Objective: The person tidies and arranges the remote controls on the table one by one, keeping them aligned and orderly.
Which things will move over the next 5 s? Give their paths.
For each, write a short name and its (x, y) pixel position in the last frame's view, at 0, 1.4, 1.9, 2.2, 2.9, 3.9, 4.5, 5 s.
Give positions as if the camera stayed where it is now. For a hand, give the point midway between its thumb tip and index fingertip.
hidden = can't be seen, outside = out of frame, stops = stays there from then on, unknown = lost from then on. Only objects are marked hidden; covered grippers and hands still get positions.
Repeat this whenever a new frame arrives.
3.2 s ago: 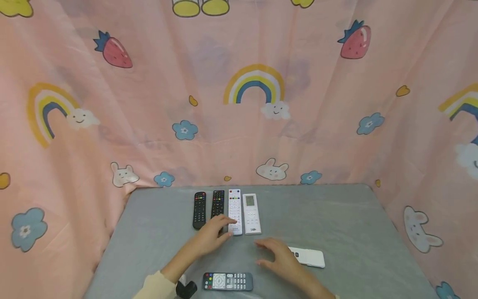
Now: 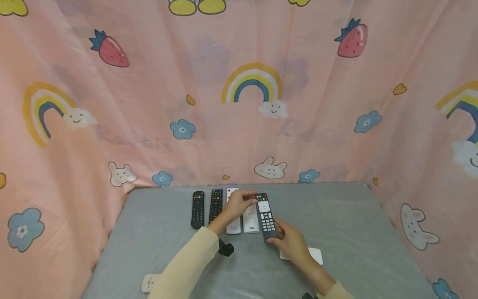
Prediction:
slim white remote with three dark buttons: (312, 255) (312, 255) (312, 255) (312, 255) (312, 255) (312, 255) (300, 255) (301, 255)
left hand: (264, 196) (265, 193) (264, 194) (265, 195) (265, 196) (261, 207) (287, 249) (287, 250)
right hand: (277, 228) (275, 222) (275, 223) (275, 224) (275, 224) (295, 224) (319, 248) (319, 254)

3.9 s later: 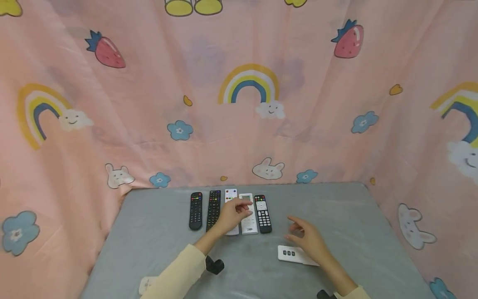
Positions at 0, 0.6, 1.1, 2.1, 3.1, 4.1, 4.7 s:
slim white remote with three dark buttons: (298, 255) (298, 256) (299, 255) (292, 226) (279, 210) (275, 211) (275, 213)
left hand: (259, 208) (285, 250) (285, 251) (284, 211) (276, 194) (274, 196) (274, 198)
right hand: (293, 225) (317, 248) (317, 255) (308, 235) (290, 219) (287, 220) (287, 221)

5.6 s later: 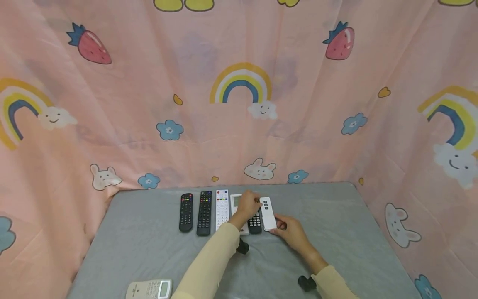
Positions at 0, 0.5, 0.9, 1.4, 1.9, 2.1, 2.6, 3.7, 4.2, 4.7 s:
beige air-conditioner remote with display: (149, 291) (149, 291) (149, 291) (149, 291) (149, 291) (149, 291) (145, 289) (189, 262) (236, 242) (261, 227)
left hand: (268, 202) (268, 200) (267, 198) (236, 202) (168, 243) (153, 260) (146, 283) (188, 261) (232, 246) (256, 236)
right hand: (278, 222) (278, 222) (280, 220) (260, 221) (210, 246) (195, 261) (175, 283) (217, 256) (262, 231) (282, 212)

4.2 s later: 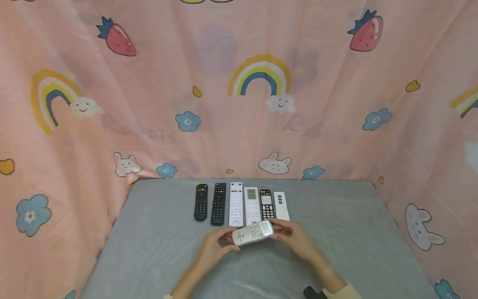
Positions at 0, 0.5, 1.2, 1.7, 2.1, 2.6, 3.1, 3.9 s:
beige air-conditioner remote with display: (252, 233) (277, 220) (298, 208) stops
left hand: (246, 238) (269, 229) (294, 220) (300, 217) stops
right hand: (276, 225) (296, 207) (311, 192) (309, 188) (308, 188) (305, 188) stops

